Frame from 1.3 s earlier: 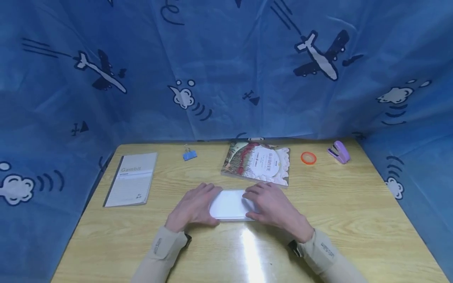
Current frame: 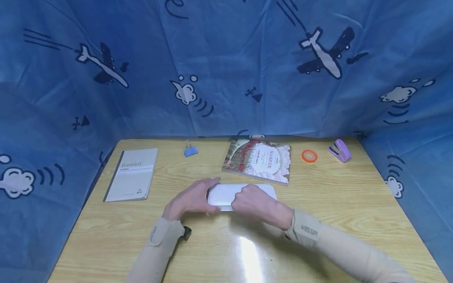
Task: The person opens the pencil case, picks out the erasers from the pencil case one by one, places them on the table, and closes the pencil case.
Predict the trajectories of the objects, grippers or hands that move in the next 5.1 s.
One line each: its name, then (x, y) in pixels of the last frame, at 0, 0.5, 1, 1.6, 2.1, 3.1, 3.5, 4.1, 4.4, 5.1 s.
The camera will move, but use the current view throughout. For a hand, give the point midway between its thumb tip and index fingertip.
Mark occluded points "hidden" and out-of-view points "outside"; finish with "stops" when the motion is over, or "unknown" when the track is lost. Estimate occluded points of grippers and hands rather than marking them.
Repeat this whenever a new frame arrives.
white pencil case: (235, 197) (239, 199) (242, 200) (241, 191) stops
white eraser: hidden hidden (219, 194) (219, 194) (219, 194) (216, 194) (223, 189) (278, 185) (295, 192) (298, 193)
right hand: (242, 203) (248, 196) (248, 188) (246, 163) (246, 162) (226, 190) (232, 187) (284, 186) (299, 190) (301, 191)

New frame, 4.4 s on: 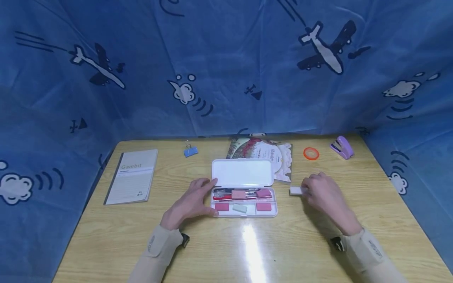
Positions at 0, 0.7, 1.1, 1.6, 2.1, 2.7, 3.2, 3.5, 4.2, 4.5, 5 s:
salmon pink eraser: (239, 194) (239, 194) (239, 194) (239, 194) (236, 195) (237, 191) (260, 186) (283, 183) (321, 190) (326, 193) (326, 193)
right hand: (301, 189) (303, 190) (272, 186) (245, 191) (240, 191) (241, 188) (263, 186) (286, 184) (316, 188) (320, 191) (319, 190)

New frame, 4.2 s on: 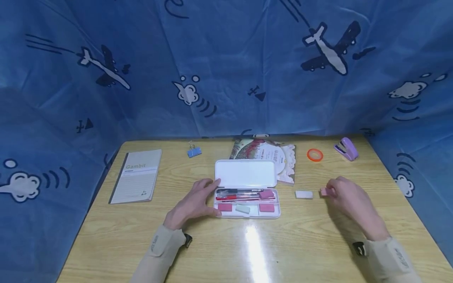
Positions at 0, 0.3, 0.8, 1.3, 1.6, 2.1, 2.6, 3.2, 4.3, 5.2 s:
mauve pink eraser: (266, 194) (266, 194) (266, 194) (266, 194) (266, 194) (264, 194) (263, 193) (278, 193) (308, 210) (310, 212)
right hand: (319, 190) (324, 193) (323, 192) (292, 184) (270, 188) (261, 192) (258, 192) (272, 191) (301, 207) (294, 202)

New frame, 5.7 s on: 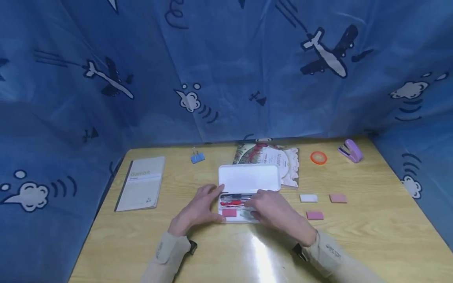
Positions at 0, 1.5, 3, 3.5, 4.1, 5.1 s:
deep pink eraser: (229, 212) hidden (299, 200) (340, 211) (343, 218) (345, 218)
right hand: (250, 208) (225, 213) (297, 198) (336, 208) (339, 214) (303, 198)

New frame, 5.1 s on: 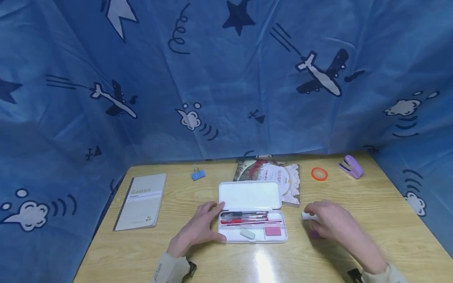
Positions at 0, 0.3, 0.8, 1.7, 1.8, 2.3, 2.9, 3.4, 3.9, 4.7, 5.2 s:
pale green eraser: (248, 234) (248, 234) (248, 234) (245, 234) (245, 234) (259, 232) (301, 233) (322, 250) (323, 252) stops
right hand: (305, 214) (280, 218) (253, 228) (250, 226) (251, 227) (263, 225) (301, 231) (319, 246) (319, 247) (291, 230) (277, 228)

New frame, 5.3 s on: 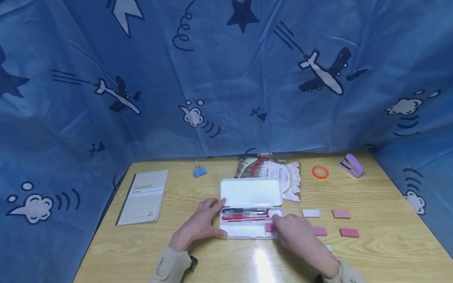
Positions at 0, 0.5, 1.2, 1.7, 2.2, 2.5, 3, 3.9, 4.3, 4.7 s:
white pencil case: (252, 208) (252, 208) (252, 208) (252, 208) (252, 208) (252, 208) (252, 208) (252, 209) (251, 216) (251, 231)
bright pink eraser: (271, 227) (271, 228) (286, 225) (330, 232) (352, 246) (355, 247) stops
right hand: (276, 224) (278, 223) (291, 224) (331, 229) (352, 244) (352, 245) (345, 233) (274, 180) (277, 187) (277, 198)

